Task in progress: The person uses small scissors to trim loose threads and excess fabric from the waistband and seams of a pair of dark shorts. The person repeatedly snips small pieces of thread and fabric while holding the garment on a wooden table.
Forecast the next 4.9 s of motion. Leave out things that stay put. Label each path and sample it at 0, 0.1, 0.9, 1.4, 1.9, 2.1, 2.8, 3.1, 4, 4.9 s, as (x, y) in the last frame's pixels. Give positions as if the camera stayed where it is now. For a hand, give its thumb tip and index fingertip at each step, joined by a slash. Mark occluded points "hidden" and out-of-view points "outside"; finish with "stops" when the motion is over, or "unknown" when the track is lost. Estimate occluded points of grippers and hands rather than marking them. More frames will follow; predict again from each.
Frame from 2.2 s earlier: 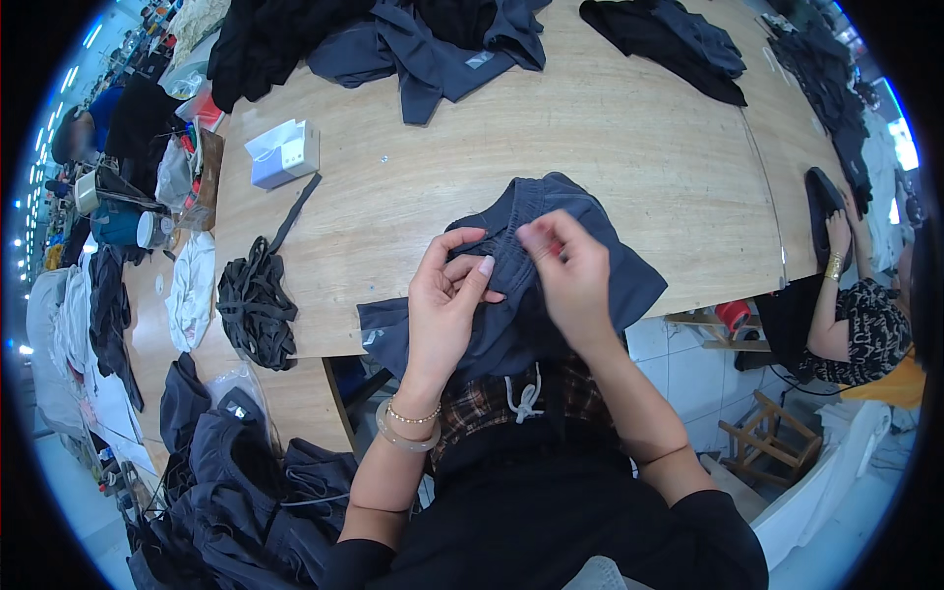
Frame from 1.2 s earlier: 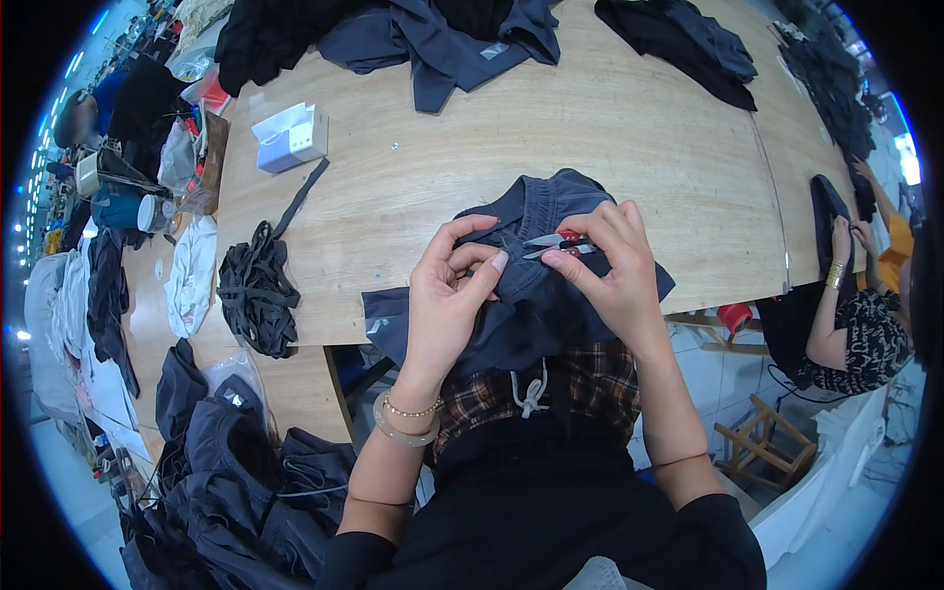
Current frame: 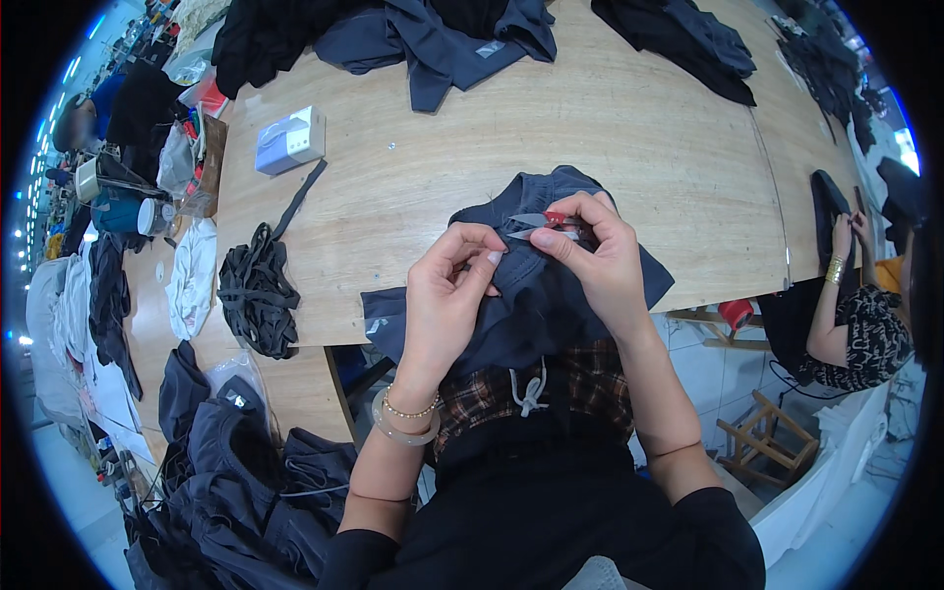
small red-handled thread snips: (549, 226) (545, 225) (553, 240) (568, 217) (588, 179) (600, 170) (550, 226) (553, 212) (523, 233) (521, 218)
left hand: (497, 247)/(496, 240) (494, 247)/(500, 237) (493, 247)/(505, 230) (496, 251)/(482, 207) (515, 257)/(496, 205) (499, 249)/(480, 205) (501, 245)/(486, 200) (495, 248)/(482, 201) (500, 251)/(486, 220) (461, 216)/(468, 223)
right hand: (528, 238)/(543, 221) (525, 238)/(541, 221) (542, 256)/(564, 235) (542, 239)/(558, 215) (560, 170)/(563, 190) (576, 184)/(584, 186) (539, 241)/(549, 209) (523, 236)/(521, 214) (531, 227)/(520, 215) (521, 234)/(534, 211)

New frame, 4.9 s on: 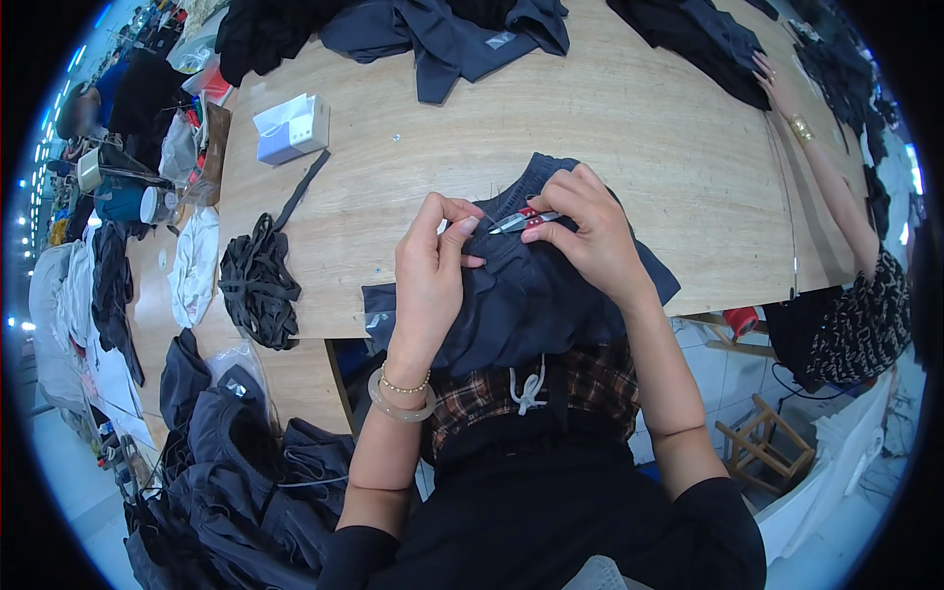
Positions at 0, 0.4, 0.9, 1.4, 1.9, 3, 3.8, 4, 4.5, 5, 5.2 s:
dark gray shorts: (524, 277) (523, 280) (524, 280) (521, 280) (525, 276) (525, 281) (523, 281) (533, 285) (505, 234) (518, 260) (515, 246)
small red-handled thread snips: (527, 218) (519, 227) (516, 234) (533, 236) (572, 200) (557, 228) (565, 198) (551, 183) (614, 99) (557, 192) (588, 160)
left hand: (465, 215)/(471, 222) (468, 213)/(472, 221) (469, 214)/(471, 224) (444, 206)/(452, 219) (487, 239)/(463, 220) (492, 241)/(469, 221) (494, 246)/(471, 224) (498, 258)/(483, 227) (382, 190)/(411, 154) (476, 238)/(491, 205) (490, 221)/(486, 197)
right hand: (526, 236)/(541, 211) (523, 246)/(531, 219) (520, 251)/(530, 224) (518, 242)/(521, 228) (548, 212)/(552, 203) (551, 248)/(554, 220) (552, 212)/(558, 193) (535, 206)/(537, 221) (595, 123)/(599, 125) (542, 201)/(529, 204) (553, 160)/(536, 160)

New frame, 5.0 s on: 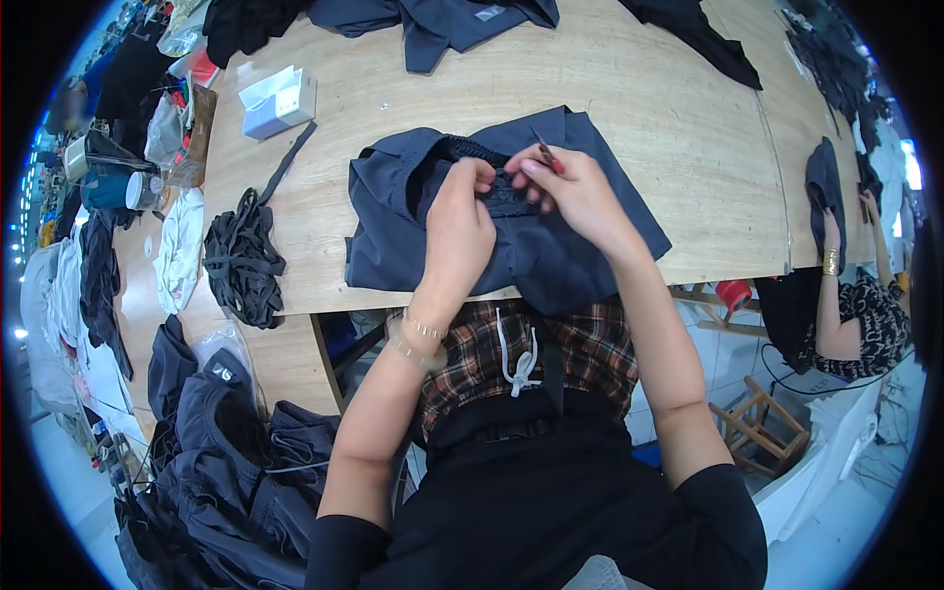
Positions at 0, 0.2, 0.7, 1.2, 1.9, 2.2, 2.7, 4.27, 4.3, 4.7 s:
small red-handled thread snips: (549, 155) (580, 125) (566, 131) (540, 141) (541, 143) (538, 144) (536, 143) (532, 142) (533, 142) (539, 136)
left hand: (466, 203)/(481, 168) (480, 187)/(475, 163) (452, 183)/(460, 190) (505, 175)/(493, 169) (481, 174)/(467, 175) (469, 167)/(459, 173) (466, 247)/(451, 242) (489, 190)/(478, 186) (484, 191)/(475, 189) (494, 177)/(472, 177)
right hand: (533, 164)/(520, 168) (545, 125)/(527, 126) (536, 132)/(521, 130) (523, 147)/(512, 146) (522, 147)/(511, 146) (522, 148)/(509, 146) (521, 148)/(510, 146) (516, 149)/(504, 146) (516, 149)/(503, 145) (521, 144)/(510, 141)

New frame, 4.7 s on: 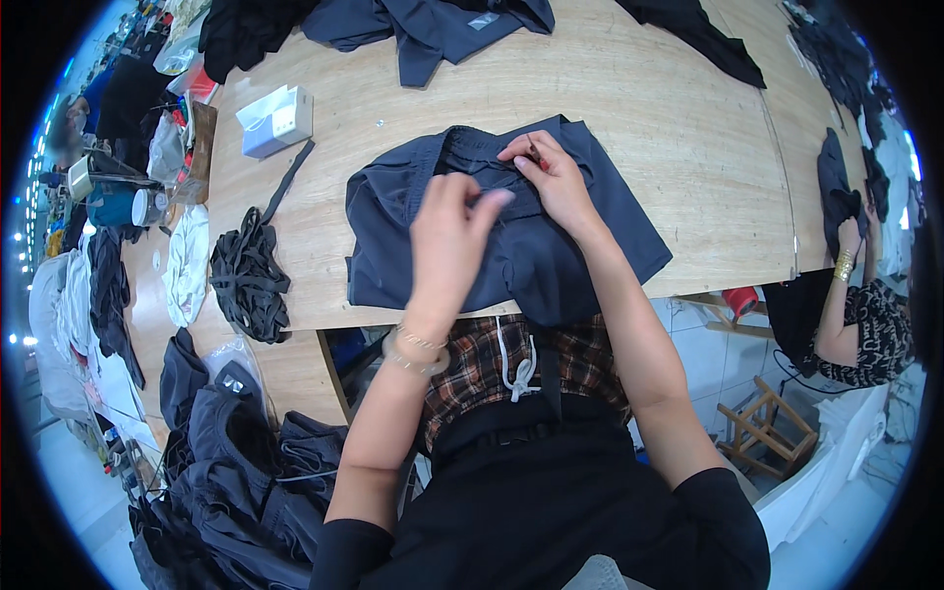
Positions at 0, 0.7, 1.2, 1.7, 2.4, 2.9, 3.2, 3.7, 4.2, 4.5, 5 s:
small red-handled thread snips: (534, 150) (546, 171) (523, 183) (524, 179) (534, 193) (514, 191) (511, 193) (512, 195) (532, 193) stops
left hand: (488, 196)/(466, 196) (483, 192)/(478, 191) (474, 178)/(468, 182) (481, 186)/(472, 185) (483, 196)/(478, 190) (479, 184)/(475, 185) (480, 183)/(473, 186) (476, 184)/(468, 189) (482, 193)/(473, 193) (484, 195)/(468, 187) (489, 208)/(474, 195)
right hand: (516, 159)/(505, 156) (538, 182)/(554, 166) (520, 191)/(531, 176) (521, 188)/(533, 175) (533, 201)/(544, 189) (516, 200)/(525, 186) (514, 200)/(518, 186) (513, 203)/(519, 189) (531, 200)/(542, 188) stops

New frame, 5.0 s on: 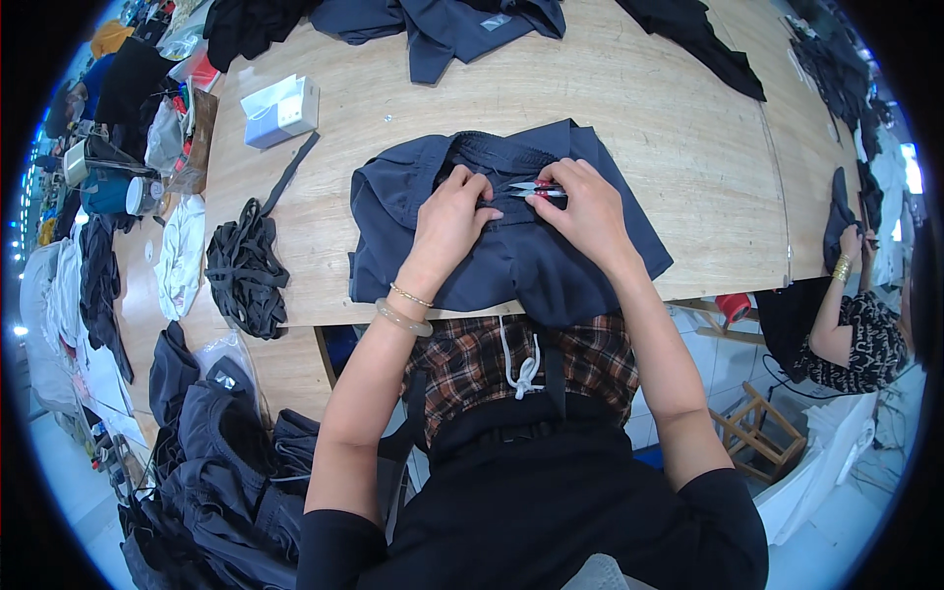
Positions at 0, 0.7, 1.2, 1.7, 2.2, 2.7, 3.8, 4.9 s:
small red-handled thread snips: (537, 190) (515, 198) (512, 198) (515, 199) (514, 201) (522, 216) (508, 196) (542, 175)
left hand: (495, 207)/(482, 194) (480, 188)/(474, 189) (472, 193)/(466, 192) (473, 206)/(467, 196) (478, 190)/(467, 189) (491, 194)/(467, 196) (469, 196)/(462, 200) (503, 261)/(489, 250)
right hand: (534, 199)/(549, 185) (514, 207)/(526, 193) (513, 207)/(526, 195) (513, 210)/(525, 195) (514, 210)/(526, 196) (522, 226)/(533, 208) (505, 207)/(516, 191) (529, 184)/(544, 172)

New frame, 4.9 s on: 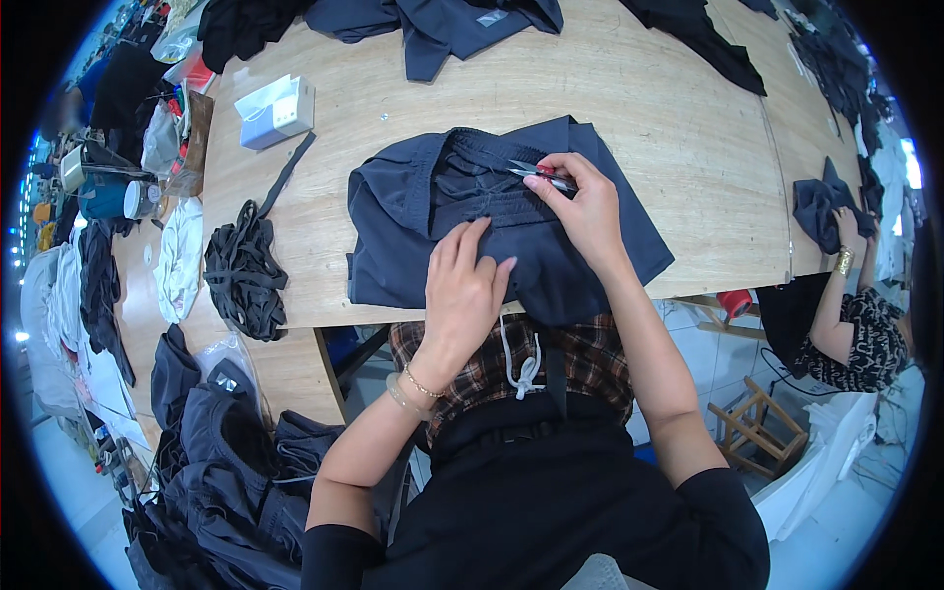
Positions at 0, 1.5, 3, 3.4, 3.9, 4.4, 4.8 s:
small red-handled thread snips: (541, 173) (538, 179) (551, 202) (562, 202) (565, 203) (545, 194) (552, 193)
left hand: (502, 260)/(488, 249) (496, 215)/(484, 206) (482, 200)/(475, 201) (394, 193)/(394, 195) (498, 221)/(490, 213) (480, 210)/(476, 206) (510, 221)/(501, 205)
right hand: (527, 181)/(543, 169) (527, 186)/(541, 172) (541, 209)/(556, 193) (551, 210)/(564, 194) (554, 211)/(568, 196) (535, 207)/(552, 184) (542, 204)/(560, 185)

